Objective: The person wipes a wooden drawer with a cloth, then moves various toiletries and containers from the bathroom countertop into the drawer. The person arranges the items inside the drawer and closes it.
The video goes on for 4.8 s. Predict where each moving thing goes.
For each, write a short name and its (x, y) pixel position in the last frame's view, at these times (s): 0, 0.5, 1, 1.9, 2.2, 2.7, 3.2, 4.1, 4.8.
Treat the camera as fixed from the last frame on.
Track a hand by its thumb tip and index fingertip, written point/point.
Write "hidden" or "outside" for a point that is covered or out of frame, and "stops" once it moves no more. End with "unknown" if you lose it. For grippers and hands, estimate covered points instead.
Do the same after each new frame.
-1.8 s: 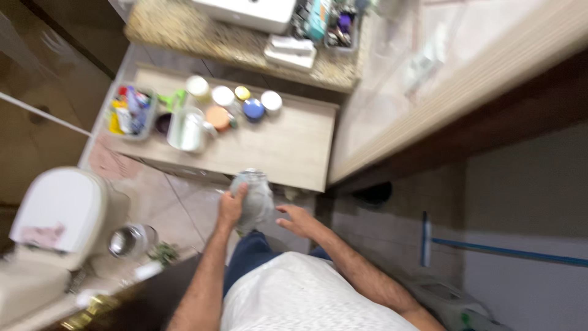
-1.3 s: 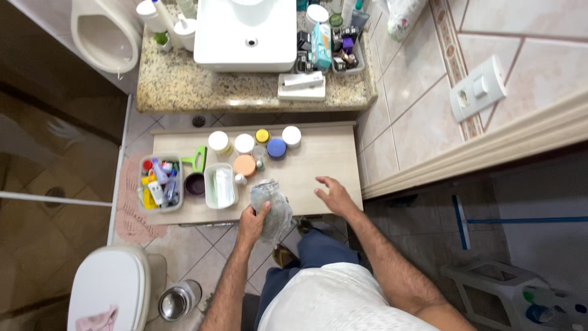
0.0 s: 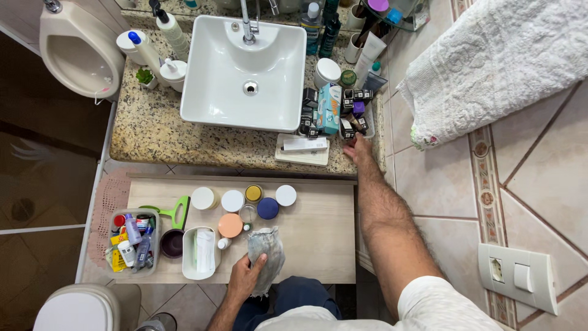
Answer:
gray cleaning cloth: (266, 257) (276, 267) (280, 281) (262, 300) (250, 302) (223, 309) (212, 321) (237, 282) (236, 289)
small clear bin with black and purple boxes: (356, 115) (362, 143) (353, 235) (342, 256) stops
small bronze tube: hidden hidden hidden hidden (340, 266) (306, 256) (315, 255) (311, 260) (311, 260)
clear basket of black cosmetic boxes: (313, 112) (313, 112) (313, 112) (313, 112) (313, 112) (313, 112) (313, 112) (317, 111) (356, 124)
turquoise package: (329, 109) (329, 109) (329, 109) (329, 109) (329, 109) (329, 109) (329, 109) (331, 103) (374, 116)
left hand: (265, 255)/(266, 254) (274, 268)/(275, 264) (279, 282)/(280, 275) (259, 301)/(260, 295) (249, 303)/(249, 298) (219, 310)/(222, 302) (207, 321)/(212, 316) (233, 283)/(235, 282) (232, 289)/(234, 284)
right hand: (358, 133)/(355, 137) (363, 164)/(358, 163) (355, 258)/(349, 257) (342, 281)/(350, 273) (342, 279)/(346, 275) (298, 270)/(302, 274) (298, 268)/(306, 277) (334, 129)/(331, 130) (369, 143)/(370, 138)

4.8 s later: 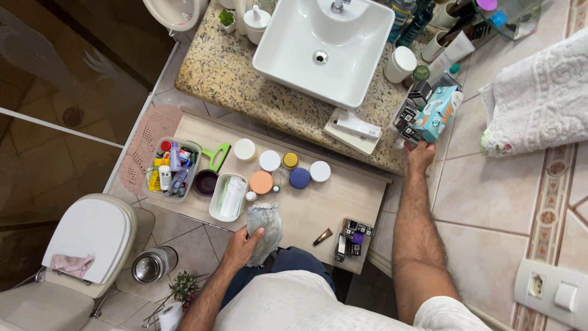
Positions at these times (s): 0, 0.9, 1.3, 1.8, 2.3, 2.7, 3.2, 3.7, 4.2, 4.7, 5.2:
gray cleaning cloth: (265, 232) (227, 247) (221, 255) (250, 247) (260, 230) (256, 241) (271, 232) (265, 238) (268, 235) (266, 234) (261, 236)
clear basket of black cosmetic boxes: (416, 116) (301, 229) (309, 235) (323, 230) stops
turquoise package: (438, 112) (312, 228) (320, 236) (333, 230) stops
cream first-aid case: (351, 136) (351, 136) (351, 136) (351, 136) (345, 132) (345, 132) (351, 176) (361, 190) (360, 179) stops
slim white box with colorful label: (358, 127) (358, 127) (358, 127) (358, 127) (352, 124) (349, 123) (352, 171) (357, 183) (339, 195) (337, 184) (313, 191)
left hand: (262, 230)/(262, 227) (225, 245)/(227, 242) (218, 255)/(220, 252) (247, 247)/(250, 243) (257, 230)/(258, 228) (255, 239)/(256, 238) (270, 230)/(270, 231) (263, 237)/(263, 239) (265, 235)/(265, 235) (264, 235)/(263, 236) (258, 238)/(258, 237)
right hand: (424, 138)/(425, 134) (309, 248)/(307, 246) (314, 254)/(314, 250) (309, 263)/(311, 265) (352, 147)/(364, 126) (346, 151)/(363, 117) (354, 193)/(362, 160) (359, 202)/(368, 175) (345, 203)/(343, 190) (343, 188)/(330, 179) (312, 184)/(306, 181)

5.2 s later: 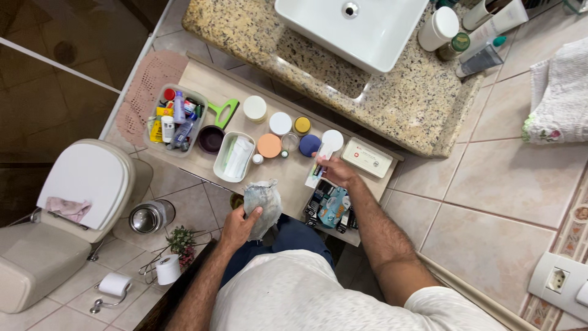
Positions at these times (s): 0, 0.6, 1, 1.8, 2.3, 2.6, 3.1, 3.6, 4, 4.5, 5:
gray cleaning cloth: (263, 208) (250, 210) (241, 206) (206, 184) (182, 174) (163, 178) (167, 178) (225, 175) (277, 226) (278, 219) (268, 198)
slim white box with colorful label: (319, 166) (306, 178) (310, 182) stops
small white bottle with pink label: (257, 159) (257, 159) (257, 159) (258, 166) (209, 136) (211, 139) stops
left hand: (260, 210)/(259, 208) (236, 217)/(238, 213) (219, 215)/(220, 213) (168, 171)/(174, 173) (131, 151)/(139, 158) (106, 150)/(117, 157) (107, 152)/(119, 160) (183, 149)/(196, 151) (231, 197)/(239, 192) (278, 228)/(281, 216) (280, 203)/(278, 199)
right hand: (319, 159)/(313, 155) (301, 178)/(318, 167) (260, 188)/(264, 170) (248, 166)/(253, 159) (203, 130)/(200, 120) (205, 127)/(199, 122) (198, 115)/(196, 103) (195, 160)/(196, 150) (261, 219)/(268, 218) (286, 228)/(286, 221) (320, 255)/(321, 248)

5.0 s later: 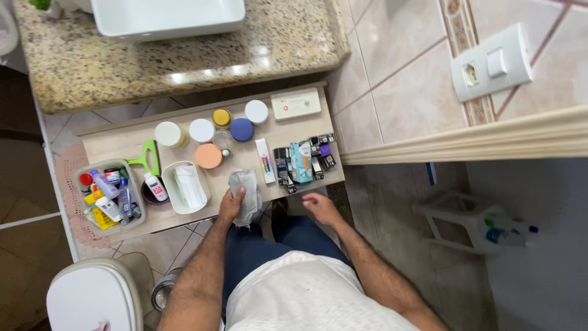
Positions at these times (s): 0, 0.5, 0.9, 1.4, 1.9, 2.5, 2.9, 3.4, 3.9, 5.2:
gray cleaning cloth: (245, 196) (280, 192) (252, 189) stops
light wooden drawer shelf: (213, 161) (213, 161) (213, 161) (213, 161) (213, 161) (213, 161) (210, 153) (209, 148) (208, 137) (208, 114)
left hand: (244, 189)/(242, 188) (262, 182)/(263, 178) (214, 217)/(209, 213) (115, 212)/(113, 207) (25, 165)/(24, 159) (93, 236)/(97, 239) (105, 213)/(108, 206) (109, 208)/(110, 201) (101, 200)/(97, 200) (83, 182)/(76, 184)
right hand: (305, 204)/(304, 198) (274, 188)/(268, 184) (260, 181)/(266, 169) (217, 148)/(220, 135) (149, 26)/outside (315, 120)/(315, 122) (330, 166)/(325, 161) (334, 154)/(325, 139) (333, 147)/(327, 141) (326, 121)/(323, 117)

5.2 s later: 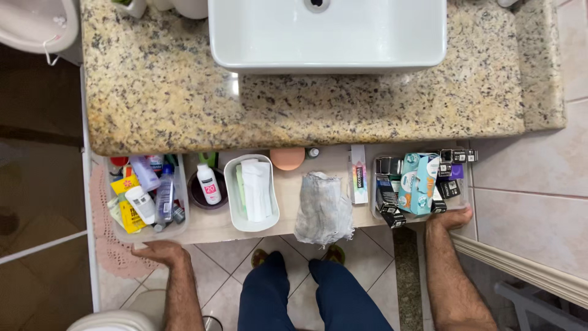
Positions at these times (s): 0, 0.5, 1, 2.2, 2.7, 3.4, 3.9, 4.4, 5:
gray cleaning cloth: (324, 209) (324, 209) (324, 209) (305, 243) (324, 239) (317, 213) (318, 208) (390, 173) (452, 101)
turquoise package: (418, 183) (418, 183) (429, 174) (319, 177) (318, 176) (324, 171) (318, 166) (329, 165) (329, 165)
light wooden drawer shelf: (308, 170) (298, 171) stops
left hand: (144, 237)/(136, 238) (147, 219)/(143, 219) (185, 229)/(173, 236) (312, 254)/(291, 243) (315, 264)/(307, 233) (306, 223)/(318, 187) (309, 223)/(320, 194) (362, 224)/(339, 188) (330, 267)/(320, 251)
right hand: (468, 208)/(462, 197) (474, 190)/(465, 182) (449, 189)/(469, 177) (343, 185)/(319, 171) (321, 194)/(312, 173) (341, 200)/(329, 174) (338, 190)/(323, 176) (429, 180)/(419, 163) (484, 195)/(495, 182)

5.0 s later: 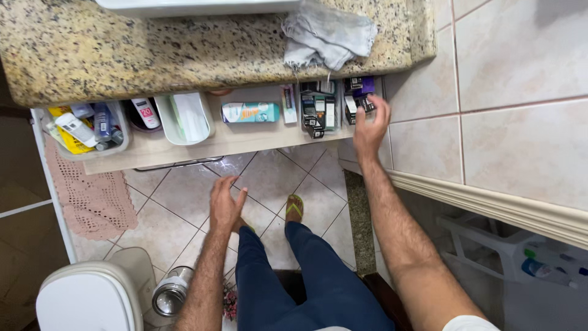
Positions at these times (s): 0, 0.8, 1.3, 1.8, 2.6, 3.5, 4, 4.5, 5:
small green bottle with white cap: hidden hidden (223, 47) (223, 47) hidden (288, 119) (289, 154) (286, 106) (275, 101)
left hand: (244, 190)/(234, 177) (128, 159)/(105, 161) unknown
right hand: (361, 109)/(369, 98) (354, 151)/(354, 149) (322, 153)/(326, 145) (322, 141)/(321, 138) (315, 183)/(316, 176) (319, 168)/(325, 155) (301, 202)/(297, 189) (274, 116)/(280, 105) (254, 94)/(261, 88)

